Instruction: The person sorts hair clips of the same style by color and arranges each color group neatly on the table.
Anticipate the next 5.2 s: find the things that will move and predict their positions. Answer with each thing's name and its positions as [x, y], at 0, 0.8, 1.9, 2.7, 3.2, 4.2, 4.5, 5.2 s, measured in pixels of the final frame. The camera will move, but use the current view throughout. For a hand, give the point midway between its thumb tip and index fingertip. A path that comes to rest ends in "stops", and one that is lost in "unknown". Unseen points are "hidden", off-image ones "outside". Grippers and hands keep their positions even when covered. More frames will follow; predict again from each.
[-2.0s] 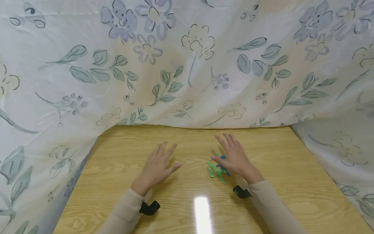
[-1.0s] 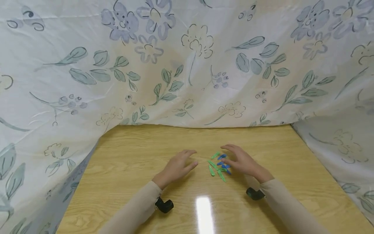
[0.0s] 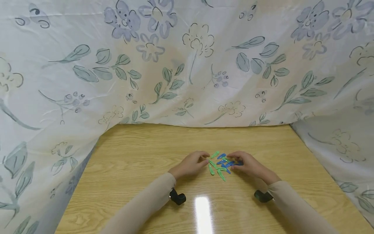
green snap hair clip: [211, 170] [211, 170] [209, 169] [207, 164] [208, 168] [202, 166] [200, 164] [195, 161]
left hand: [211, 159] [215, 166] [213, 169] [209, 166] [211, 167] [204, 165] [202, 165] [198, 162]

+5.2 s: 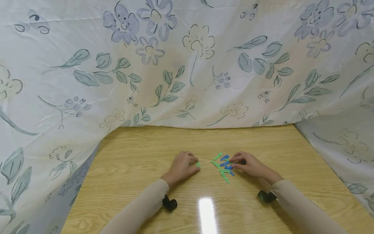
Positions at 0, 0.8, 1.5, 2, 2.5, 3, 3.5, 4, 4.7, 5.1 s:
green snap hair clip: [198, 164] [181, 159] [176, 156] stops
left hand: [201, 166] [183, 160] [178, 157] stops
right hand: [232, 164] [232, 165] [232, 165] [232, 165] [234, 160] [231, 154] [224, 156] stops

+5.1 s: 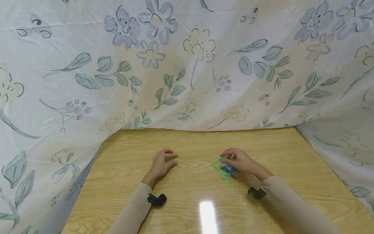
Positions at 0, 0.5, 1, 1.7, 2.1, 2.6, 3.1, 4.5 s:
green snap hair clip: [219, 160] [218, 161] [218, 162] [217, 161] [215, 160] [215, 159] [212, 159] [206, 159]
right hand: [223, 159] [222, 162] [222, 162] [222, 161] [220, 160] [219, 161] [217, 161] [209, 161]

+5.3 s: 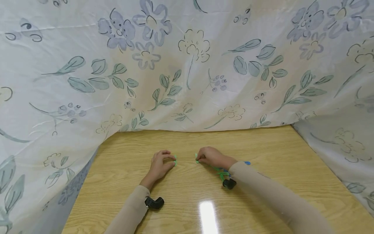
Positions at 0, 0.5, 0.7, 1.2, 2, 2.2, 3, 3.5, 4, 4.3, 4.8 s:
green snap hair clip: [197, 159] [189, 160] [186, 161] [181, 162] stops
right hand: [199, 162] [191, 164] [188, 165] [182, 165] [180, 164] [180, 164] [182, 161] [191, 156] [198, 155] [204, 159] [213, 164]

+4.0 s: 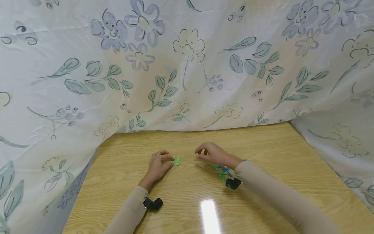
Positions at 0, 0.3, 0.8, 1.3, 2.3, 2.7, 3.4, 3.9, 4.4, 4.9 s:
green snap hair clip: [213, 166] [213, 166] [213, 166] [214, 169] [209, 166] [208, 166] [206, 166] [203, 166] [198, 164] [195, 162]
right hand: [197, 156] [203, 159] [212, 164] [216, 167] [211, 167] [210, 167] [207, 167] [204, 167] [199, 165] [197, 163]

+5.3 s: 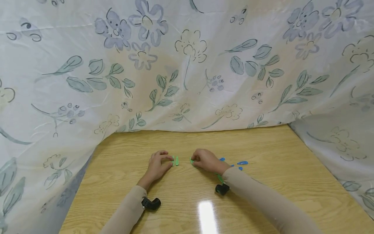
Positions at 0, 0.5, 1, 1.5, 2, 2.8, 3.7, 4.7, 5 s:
green snap hair clip: [192, 162] [189, 161] [186, 160] [182, 161] stops
right hand: [193, 163] [190, 162] [187, 162] [183, 163] [182, 162] [183, 160] [197, 160] [217, 168] [222, 173]

